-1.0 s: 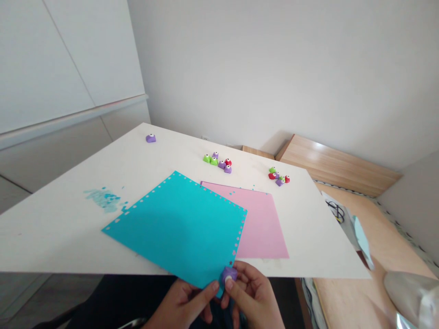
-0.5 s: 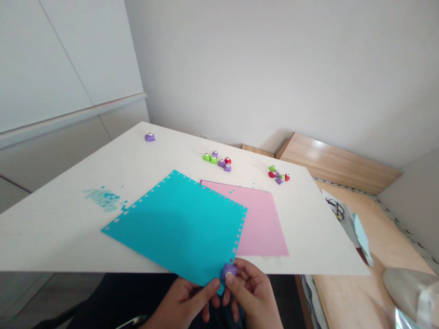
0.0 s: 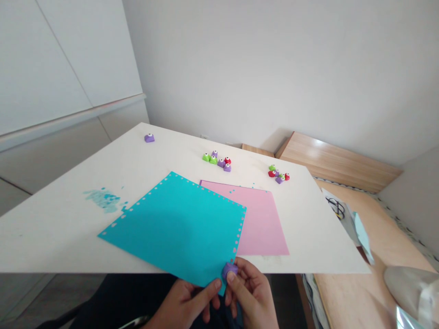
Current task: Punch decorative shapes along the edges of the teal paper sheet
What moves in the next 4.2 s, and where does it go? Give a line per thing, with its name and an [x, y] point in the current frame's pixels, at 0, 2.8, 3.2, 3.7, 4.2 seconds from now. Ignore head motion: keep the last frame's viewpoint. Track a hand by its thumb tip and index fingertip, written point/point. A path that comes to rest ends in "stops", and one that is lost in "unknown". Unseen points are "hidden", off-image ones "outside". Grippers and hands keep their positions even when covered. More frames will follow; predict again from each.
teal paper sheet: [178, 228] hidden [172, 197] [197, 151] [197, 161]
purple craft punch: [230, 271] [231, 165] [231, 165] hidden hidden
red craft punch: [272, 174] [266, 173] [264, 169] [250, 178] [248, 185]
right hand: [230, 273]/[226, 264] [267, 174]/[268, 173] [260, 171]/[260, 169] [255, 178]/[250, 174] [246, 187]/[242, 181]

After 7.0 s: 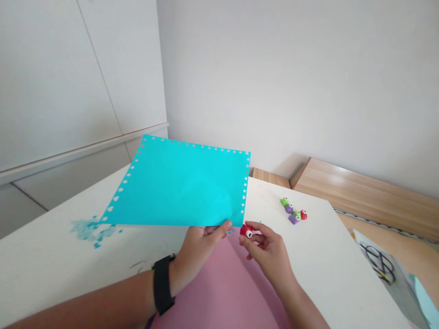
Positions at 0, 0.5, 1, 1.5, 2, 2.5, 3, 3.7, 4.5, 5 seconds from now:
teal paper sheet: [182, 185] [192, 185] [196, 184] [198, 184] [199, 187] [200, 186] [197, 184] [198, 194] [211, 201] [216, 193]
red craft punch: [246, 231] [246, 230] [247, 232] [247, 232] [247, 233] [247, 234] [252, 227] [263, 241] [249, 248] [246, 252]
left hand: [231, 222]/[230, 218] [236, 228]/[234, 224] [236, 231]/[234, 227] [236, 232]/[235, 225] [236, 232]/[236, 226] [237, 233]/[237, 222] [235, 228]/[233, 220] [232, 227]/[231, 230] [237, 235]/[237, 241] [239, 237]/[235, 240]
right hand: [241, 237]/[245, 225] [244, 237]/[243, 223] [246, 239]/[245, 228] [245, 239]/[245, 229] [245, 238]/[245, 233] [245, 236]/[244, 234] [253, 231]/[249, 222] [259, 221]/[254, 227] [242, 234]/[243, 240] [238, 237]/[239, 244]

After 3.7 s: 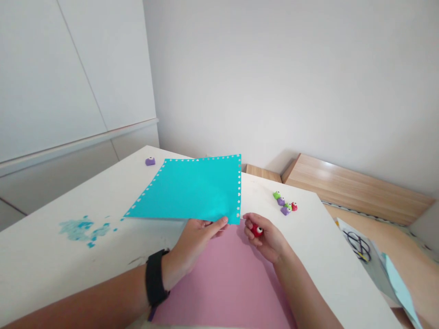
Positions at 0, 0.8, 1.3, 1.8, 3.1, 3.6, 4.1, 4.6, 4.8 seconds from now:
teal paper sheet: [193, 190] [207, 197] [211, 189] [211, 188] [178, 195] [173, 193] [175, 193] [182, 197] [187, 201]
red craft punch: [257, 230] [244, 237] [241, 241] [240, 243] hidden hidden hidden [251, 194] [253, 191]
left hand: [228, 219]/[227, 222] [233, 227]/[233, 232] [235, 228]/[231, 231] [233, 228]/[223, 241] [219, 209]/[214, 224] [209, 205]/[197, 231] [213, 210]/[207, 224] [225, 223]/[221, 234] [229, 231]/[227, 235]
right hand: [253, 213]/[249, 219] [237, 225]/[238, 231] [234, 228]/[234, 234] [232, 231]/[233, 238] [244, 211]/[245, 217] unknown

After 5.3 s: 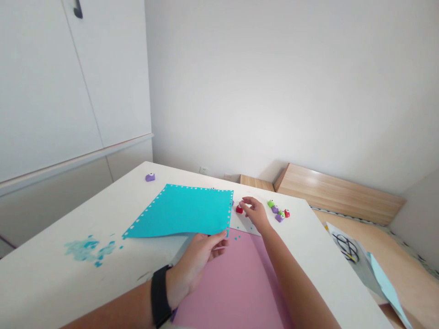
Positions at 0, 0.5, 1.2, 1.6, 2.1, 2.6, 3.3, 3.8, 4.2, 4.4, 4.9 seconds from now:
teal paper sheet: [188, 211] [188, 212] [198, 213] [203, 210] [195, 211] [200, 211] [200, 209] [192, 212] [195, 211] [195, 211] [199, 211]
purple craft punch: [279, 218] [279, 218] [279, 218] [279, 217] [280, 217] [259, 210] [239, 224] [237, 225] [236, 227] stops
left hand: [229, 233]/[227, 234] [230, 233]/[229, 234] [235, 236]/[235, 232] [232, 232]/[228, 234] [227, 227]/[226, 228] [229, 223]/[228, 224] [226, 222]/[227, 224] [226, 222]/[225, 220] [225, 222]/[224, 221] [225, 221]/[224, 219] [229, 224]/[229, 219]
right hand: [242, 203]/[243, 200] [261, 270]/[263, 243] [236, 219]/[239, 225] [265, 209]/[264, 209] [280, 219]/[281, 215] [263, 210]/[260, 206] [239, 226]/[235, 219] [236, 230]/[237, 223] [233, 232]/[239, 225] [232, 233]/[239, 226] [231, 236]/[235, 225]

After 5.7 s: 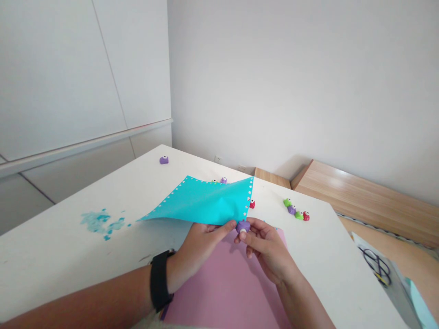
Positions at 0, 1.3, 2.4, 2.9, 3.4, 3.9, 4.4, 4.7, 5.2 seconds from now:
teal paper sheet: [203, 201] [198, 202] [200, 201] [199, 202] [200, 203] [199, 201] [197, 201] [199, 200] [213, 194]
purple craft punch: [243, 228] [242, 224] [240, 223] [239, 223] [239, 223] [238, 222] [238, 222] [236, 226] [235, 232]
left hand: [236, 220]/[236, 218] [235, 219]/[233, 230] [235, 221]/[238, 224] [237, 221]/[236, 234] [236, 223]/[233, 237] [233, 221]/[234, 230] [233, 220]/[231, 236] [234, 218]/[230, 233] [234, 218]/[230, 226]

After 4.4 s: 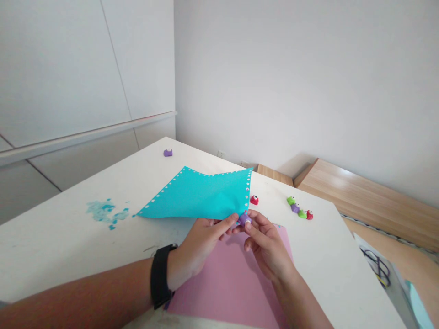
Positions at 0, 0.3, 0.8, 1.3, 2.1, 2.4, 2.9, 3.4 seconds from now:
teal paper sheet: [201, 195] [202, 194] [216, 188] [217, 188] [215, 186] stops
purple craft punch: [245, 219] [243, 222] [242, 229] [256, 223] [268, 215] [264, 213] [264, 210] [264, 208]
left hand: [237, 216]/[234, 231] [238, 214]/[233, 228] [238, 214]/[233, 221] [238, 212]/[231, 223] [233, 210]/[225, 223] [233, 209]/[225, 223] [234, 210]/[227, 221] [232, 210]/[226, 216]
right hand: [247, 224]/[243, 214] [242, 228]/[238, 217] [247, 231]/[243, 226] [260, 217]/[252, 214] [271, 206]/[264, 213] [265, 209]/[258, 209] [260, 209]/[264, 201] [297, 208]/[295, 207]

